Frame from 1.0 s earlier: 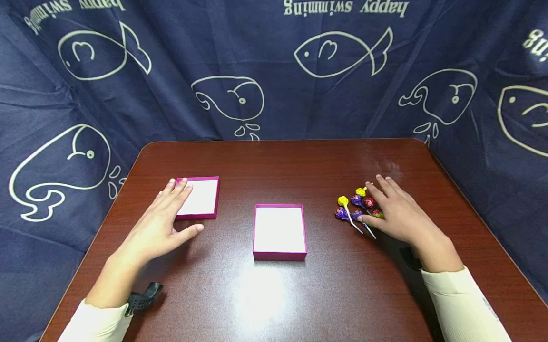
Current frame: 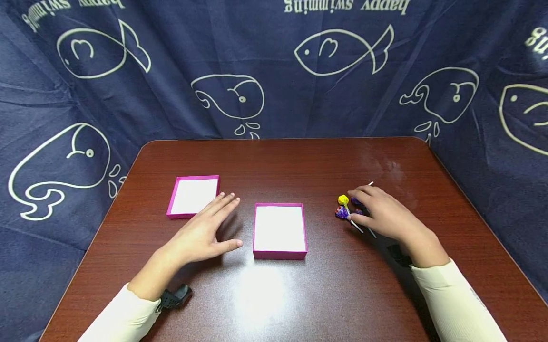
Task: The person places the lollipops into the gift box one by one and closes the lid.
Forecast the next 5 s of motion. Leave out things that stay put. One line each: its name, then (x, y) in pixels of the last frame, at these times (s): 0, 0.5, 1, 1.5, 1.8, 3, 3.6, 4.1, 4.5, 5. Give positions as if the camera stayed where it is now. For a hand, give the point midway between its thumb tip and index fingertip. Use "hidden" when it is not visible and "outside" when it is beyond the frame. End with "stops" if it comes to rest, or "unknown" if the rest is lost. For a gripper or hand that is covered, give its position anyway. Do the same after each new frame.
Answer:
purple lollipop: (343, 214) (343, 214) (342, 213) (341, 213) (340, 213) (325, 208) (297, 218) (279, 224) (271, 230) (264, 236)
left hand: (245, 222) (259, 224) stops
right hand: (353, 206) (348, 211) (346, 214) (347, 216) (347, 215) (329, 210) (300, 220) (285, 226) (277, 231) (270, 238)

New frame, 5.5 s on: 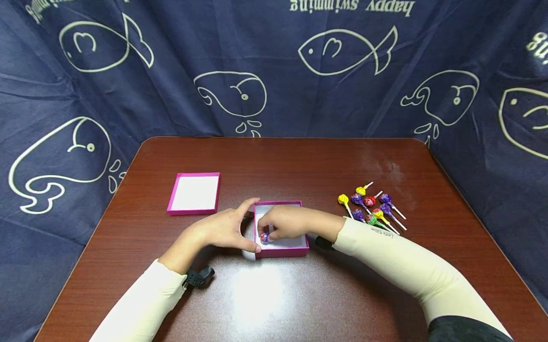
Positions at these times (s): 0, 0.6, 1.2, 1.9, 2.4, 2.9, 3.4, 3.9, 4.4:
yellow lollipop: (344, 200) (344, 200) (344, 200) (344, 200) (344, 200) (343, 201) (341, 199) (330, 194) (315, 194)
right hand: (272, 240) (269, 241) (269, 246) (309, 191) (337, 190) (346, 199) (345, 200) (336, 195) (320, 195)

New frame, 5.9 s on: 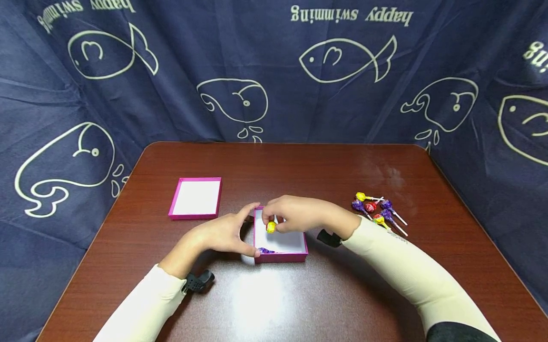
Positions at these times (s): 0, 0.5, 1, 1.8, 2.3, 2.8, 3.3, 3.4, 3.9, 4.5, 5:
yellow lollipop: (271, 227) (272, 242) (272, 245) stops
right hand: (278, 227) (279, 242) (279, 245) (279, 242) (281, 246) stops

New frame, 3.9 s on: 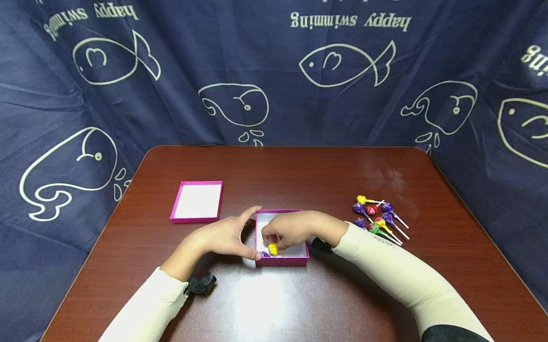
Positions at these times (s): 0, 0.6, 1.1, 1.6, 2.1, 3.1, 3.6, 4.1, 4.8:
yellow lollipop: (362, 199) (362, 199) (362, 199) (362, 199) (362, 199) (362, 199) (360, 198) (360, 196) (349, 187)
right hand: (279, 248) (280, 252) (280, 252) (279, 249) (289, 224) (358, 193) (363, 198) (364, 198) (353, 188)

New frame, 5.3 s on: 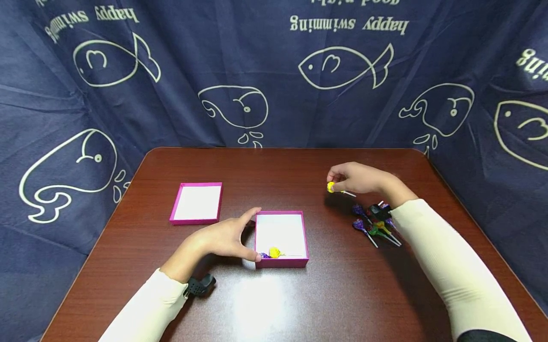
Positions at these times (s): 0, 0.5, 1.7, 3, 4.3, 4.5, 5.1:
yellow lollipop: (331, 187) (318, 190) (279, 209) (263, 240) (263, 245) stops
right hand: (335, 188) (323, 191) (284, 211) (268, 242) (269, 246) (271, 240) (309, 207)

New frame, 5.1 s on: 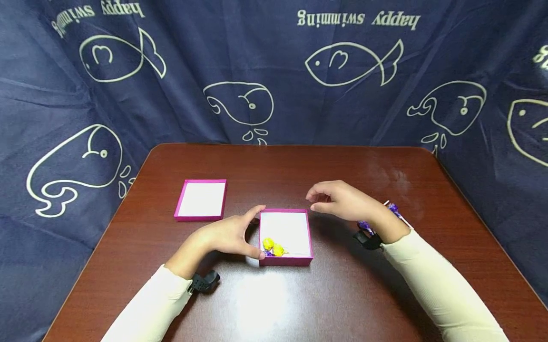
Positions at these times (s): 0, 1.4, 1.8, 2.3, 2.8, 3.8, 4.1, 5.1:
purple lollipop: hidden (363, 209) (361, 207) (353, 200) (335, 199) (290, 213) (281, 217) (276, 236)
right hand: (314, 205) (366, 205) (365, 208) (356, 200) (339, 199) (296, 213) (285, 220) (283, 235)

